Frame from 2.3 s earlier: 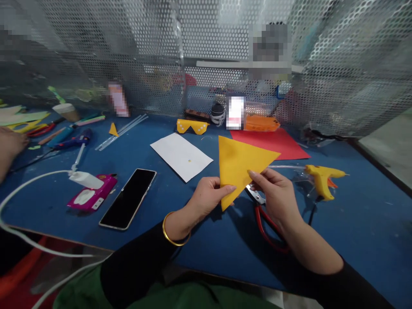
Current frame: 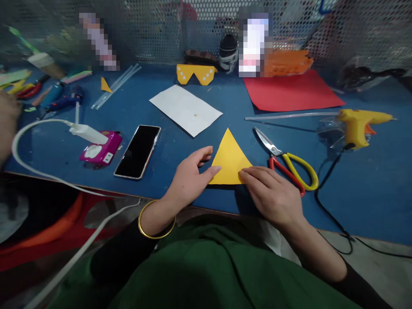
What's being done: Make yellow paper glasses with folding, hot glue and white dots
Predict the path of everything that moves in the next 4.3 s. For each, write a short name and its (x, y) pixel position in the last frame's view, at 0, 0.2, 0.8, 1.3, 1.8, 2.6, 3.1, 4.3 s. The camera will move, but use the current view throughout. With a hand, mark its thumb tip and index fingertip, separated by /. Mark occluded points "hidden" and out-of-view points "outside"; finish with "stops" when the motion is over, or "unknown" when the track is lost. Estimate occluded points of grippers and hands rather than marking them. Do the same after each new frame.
large yellow paper triangle: (229, 162) (229, 162) (230, 171) (214, 174) (209, 167) (208, 169) (207, 168) (216, 165)
left hand: (219, 169)/(215, 150) (224, 172)/(217, 151) (213, 177)/(222, 178) (205, 193)/(211, 189) (201, 175)/(195, 189) (197, 172)/(191, 181) (197, 169)/(203, 170) (209, 177)/(213, 164)
right hand: (248, 182)/(240, 175) (248, 183)/(240, 176) (242, 180)/(231, 172) (232, 173)/(224, 173) (225, 162)/(222, 163) (220, 159)/(225, 162) (222, 160)/(225, 164) (229, 153)/(233, 160)

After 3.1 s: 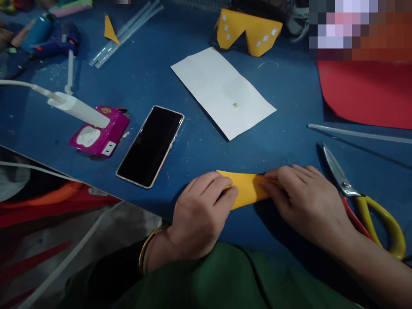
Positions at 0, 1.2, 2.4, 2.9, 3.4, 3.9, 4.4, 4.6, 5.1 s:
large yellow paper triangle: (242, 188) (255, 186) (259, 182) (259, 183) (260, 184) (259, 184) (256, 183) (257, 189) (321, 180)
left hand: (232, 191)/(237, 191) (245, 205)/(252, 184) (251, 226)/(252, 187) (253, 233)/(255, 187) (254, 234)/(253, 187) (253, 231)/(253, 186) (255, 226)/(251, 187) (250, 200)/(258, 178) (351, 165)/(336, 172)
right hand: (266, 181)/(267, 185) (278, 174)/(280, 183) (249, 233)/(251, 198) (252, 227)/(262, 192) (275, 207)/(292, 179) (285, 185)/(276, 175) (278, 174)/(282, 177) (283, 177)/(284, 181) outside

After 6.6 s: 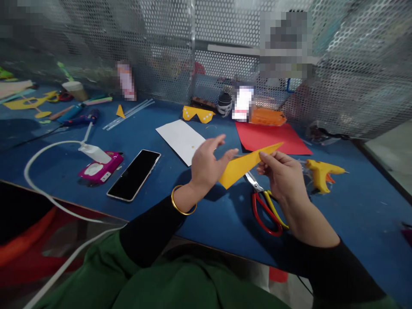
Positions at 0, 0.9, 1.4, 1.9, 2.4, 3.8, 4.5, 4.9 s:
large yellow paper triangle: (241, 166) (231, 155) (225, 146) (220, 142) (213, 138) (206, 136) (231, 139) (224, 141)
scissors with red and yellow handles: (263, 198) (263, 198) (263, 198) (263, 198) (262, 195) (269, 193) (275, 167) (256, 193)
left hand: (236, 151)/(227, 140) (225, 142)/(222, 148) (236, 156)/(234, 157) (230, 153)/(228, 154) (224, 147)/(220, 148) (213, 144)/(215, 143) (228, 152)/(228, 152) (230, 157)/(230, 153)
right hand: (257, 152)/(264, 162) (254, 159)/(255, 162) (244, 161)/(243, 165) (253, 175)/(253, 172) (266, 201)/(263, 190) (256, 199)/(256, 185) (258, 168)/(265, 160) (254, 195)/(253, 182)

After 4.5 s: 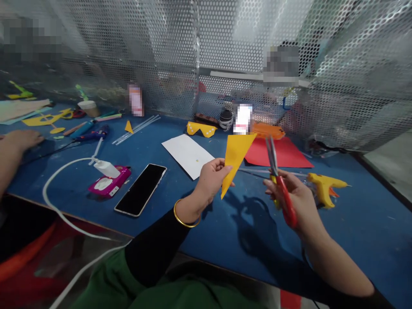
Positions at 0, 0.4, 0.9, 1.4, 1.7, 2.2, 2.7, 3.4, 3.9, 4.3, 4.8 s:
large yellow paper triangle: (236, 154) (229, 156) (226, 157) (255, 203) (250, 193) (247, 203) (245, 206) (246, 199) (236, 183) (233, 180) (233, 176)
scissors with red and yellow handles: (279, 182) (262, 207) (264, 211) (264, 211) (264, 211) (264, 211) (264, 211) (264, 211) (264, 209) (261, 210) (270, 209)
left hand: (233, 167)/(233, 167) (235, 171)/(235, 168) (237, 165)/(231, 168) (246, 182)/(254, 177) (245, 173)/(249, 175) (251, 187)/(251, 192) (252, 188)/(250, 192) (250, 185)/(249, 189) (233, 171)/(232, 170) (228, 166)/(228, 167) (227, 164)/(227, 165)
right hand: (262, 182)/(268, 174) (260, 209)/(258, 196) (254, 198)/(253, 189) (255, 171)/(253, 181) (256, 173)/(257, 175) (252, 175)/(255, 179) (256, 171)/(254, 176) (250, 178)/(254, 184) (268, 216)/(264, 204) (274, 223)/(260, 199) (267, 213)/(264, 196)

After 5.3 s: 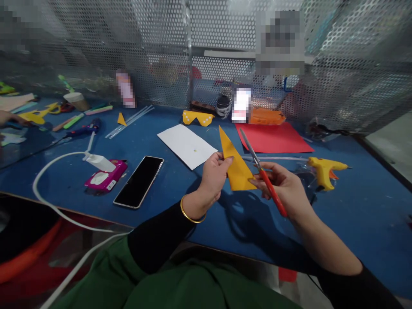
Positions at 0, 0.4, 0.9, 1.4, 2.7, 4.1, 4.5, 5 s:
large yellow paper triangle: (236, 168) (239, 165) (236, 176) (239, 155) (207, 144) (221, 151) stops
scissors with red and yellow handles: (263, 174) (273, 170) (282, 160) (281, 166) (274, 184) (264, 182) stops
left hand: (232, 157)/(230, 158) (242, 163)/(241, 161) (242, 171)/(254, 167) (233, 163)/(235, 166) (219, 146)/(218, 144) (233, 156)/(233, 155) stops
right hand: (248, 182)/(257, 167) (252, 177)/(261, 166) (265, 168)/(276, 149) (260, 174)/(272, 158) (261, 192)/(262, 176) (252, 188)/(252, 174) (252, 189)/(250, 176) (252, 189)/(251, 180)

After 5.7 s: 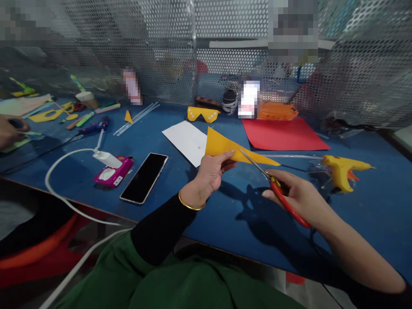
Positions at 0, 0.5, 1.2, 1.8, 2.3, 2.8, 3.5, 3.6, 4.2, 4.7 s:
large yellow paper triangle: (230, 148) (234, 150) (235, 151) (238, 154) (240, 154) (242, 161) (242, 163) (242, 163) (245, 166) (246, 168)
left hand: (235, 151)/(231, 149) (238, 153)/(236, 152) (241, 154)/(236, 153) (245, 159)/(240, 158) (242, 152)/(237, 151) (240, 151)/(236, 153) (239, 153)/(237, 153) (239, 154)/(237, 154) (242, 158)/(241, 158) (247, 162)/(245, 162)
right hand: (261, 190)/(260, 175) (258, 188)/(259, 181) (258, 191)/(260, 181) (258, 191)/(260, 184) (260, 188)/(263, 189) (259, 192)/(259, 180) (257, 192)/(260, 188) (257, 192)/(259, 186) (255, 190)/(261, 190) (255, 192)/(259, 187)

